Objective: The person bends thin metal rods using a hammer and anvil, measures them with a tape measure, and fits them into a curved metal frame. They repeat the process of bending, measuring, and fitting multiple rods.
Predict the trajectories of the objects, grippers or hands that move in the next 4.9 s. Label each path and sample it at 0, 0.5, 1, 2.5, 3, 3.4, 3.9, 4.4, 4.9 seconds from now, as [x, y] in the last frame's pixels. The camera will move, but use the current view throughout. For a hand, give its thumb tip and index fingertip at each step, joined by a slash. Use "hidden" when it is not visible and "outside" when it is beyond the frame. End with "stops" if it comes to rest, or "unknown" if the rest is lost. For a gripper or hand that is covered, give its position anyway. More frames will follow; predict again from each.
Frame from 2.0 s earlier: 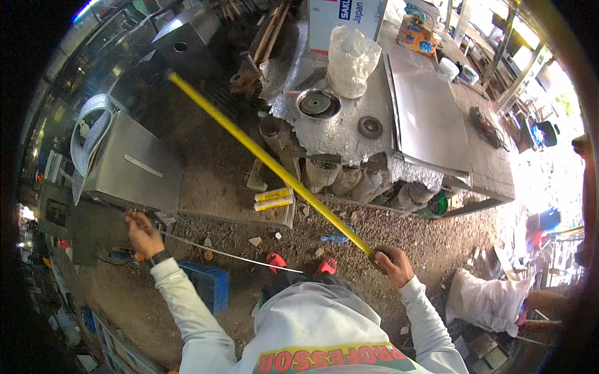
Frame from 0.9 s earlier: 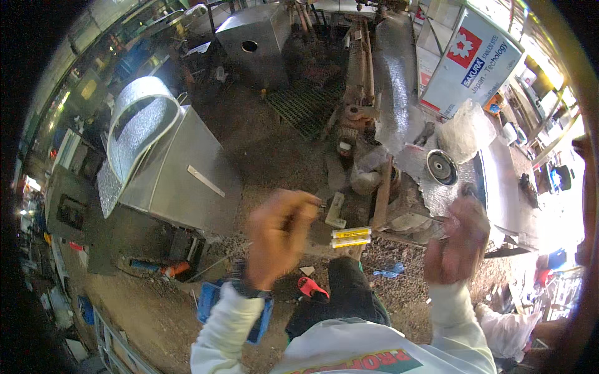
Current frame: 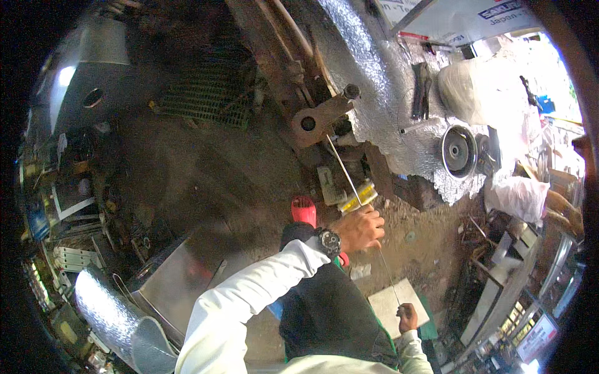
thin metal rod: [369, 221] [362, 220] [355, 213] [325, 219] [320, 217] [316, 221] [325, 213] [328, 201] [344, 197]
rusty bender lever with handle: [328, 112] [328, 112] [328, 112] [328, 112] [331, 106] [313, 78] [324, 90] [320, 105] [341, 114]
left hand: [377, 248]/[374, 235] [366, 238]/[362, 225] [363, 232]/[358, 222] [360, 165]/[359, 155] [349, 79]/[344, 80] [330, 26]/[321, 47] [346, 46]/[336, 65] [364, 101]/[357, 94] [262, 107]/[255, 85]
right hand: [400, 307]/[400, 306] [388, 306]/[390, 304] [378, 290]/[380, 288] [330, 272]/[330, 272] [365, 278]/[365, 271] [354, 273]/[356, 266] [356, 261]/[359, 253] [344, 234]/[343, 233] [347, 214]/[351, 209]

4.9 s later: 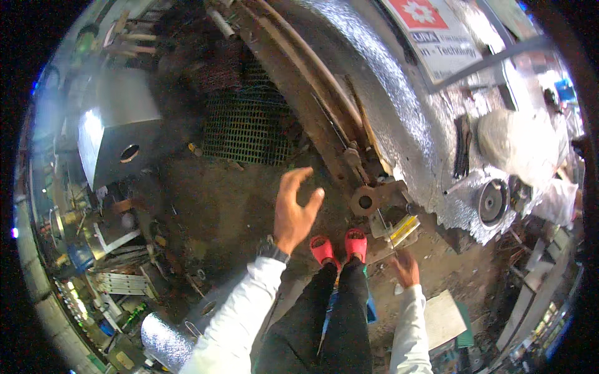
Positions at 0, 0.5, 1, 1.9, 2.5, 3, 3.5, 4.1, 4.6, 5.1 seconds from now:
thin metal rod: [390, 241] [352, 158] [351, 153] [365, 187] [330, 130] [328, 122] [327, 119] [333, 122] stops
left hand: [320, 193]/[309, 170] [326, 123]/[299, 80] [318, 113]/[295, 74] [302, 95]/[293, 75] [283, 69]/[297, 70] [286, 69]/[299, 68] [289, 71]/[299, 70] [295, 72]/[308, 74] [300, 74]/[312, 73] [293, 69]/[307, 71]
right hand: [393, 258]/[396, 251] [395, 247]/[394, 249] [395, 251]/[395, 252] [396, 253]/[399, 247] [382, 197]/[415, 175] [357, 153]/[361, 189] [353, 156]/[375, 181] [359, 162]/[369, 190] [370, 171]/[372, 204] [362, 163]/[369, 196]

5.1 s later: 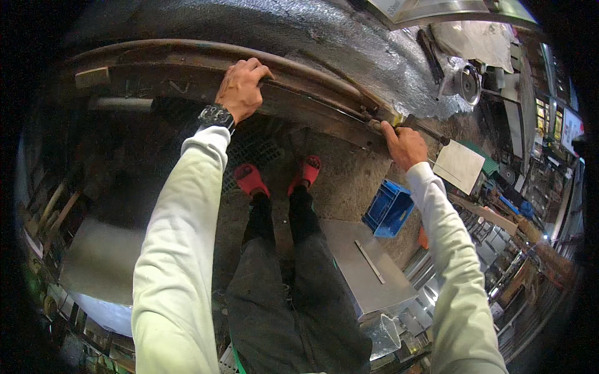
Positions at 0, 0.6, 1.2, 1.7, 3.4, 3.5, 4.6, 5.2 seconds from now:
thin metal rod: [339, 108] [349, 116] [363, 127] [334, 125] [363, 131] [363, 131] [369, 130] [369, 127]
rusty bender lever with handle: [414, 125] [414, 125] [394, 123] [301, 75] [386, 124] [385, 124] [395, 126] [399, 154]
left hand: [254, 82]/[269, 74] [304, 102]/[303, 90] [296, 99]/[294, 86] [239, 80]/[266, 69] [294, 102]/[296, 91] [294, 102]/[296, 91] [296, 97]/[298, 86] [295, 92]/[295, 81]
right hand: [381, 124]/[396, 141] [451, 114]/[435, 118] [438, 124]/[422, 127] [407, 175]/[403, 169] [442, 131]/[429, 143] [443, 131]/[430, 143] [447, 133]/[435, 141] [446, 180]/[433, 177]

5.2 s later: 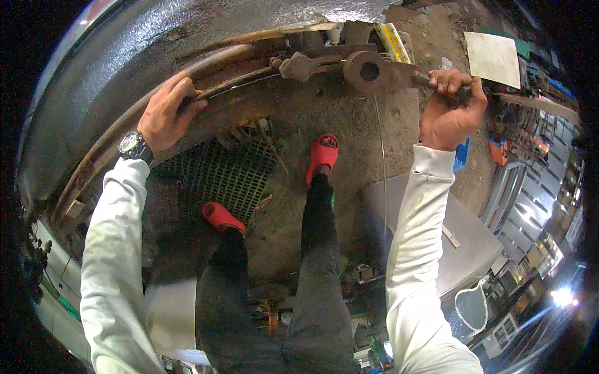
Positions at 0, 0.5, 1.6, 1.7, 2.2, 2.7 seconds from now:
thin metal rod: [323, 67] [274, 76] [258, 110] [264, 105] [267, 105] [273, 100]
rusty bender lever with handle: [402, 76] [407, 95] [395, 113] [393, 113] [394, 117] [388, 122]
left hand: [200, 103]/[188, 94] [210, 97]/[199, 85] [245, 91]/[246, 81] [251, 92]/[252, 81] [237, 100]/[237, 85] [231, 104]/[223, 91]
right hand: [480, 84]/[456, 89] [476, 129]/[453, 120] [471, 145]/[458, 136] [470, 147]/[456, 137] [455, 152]/[438, 143] [438, 159]/[418, 156]

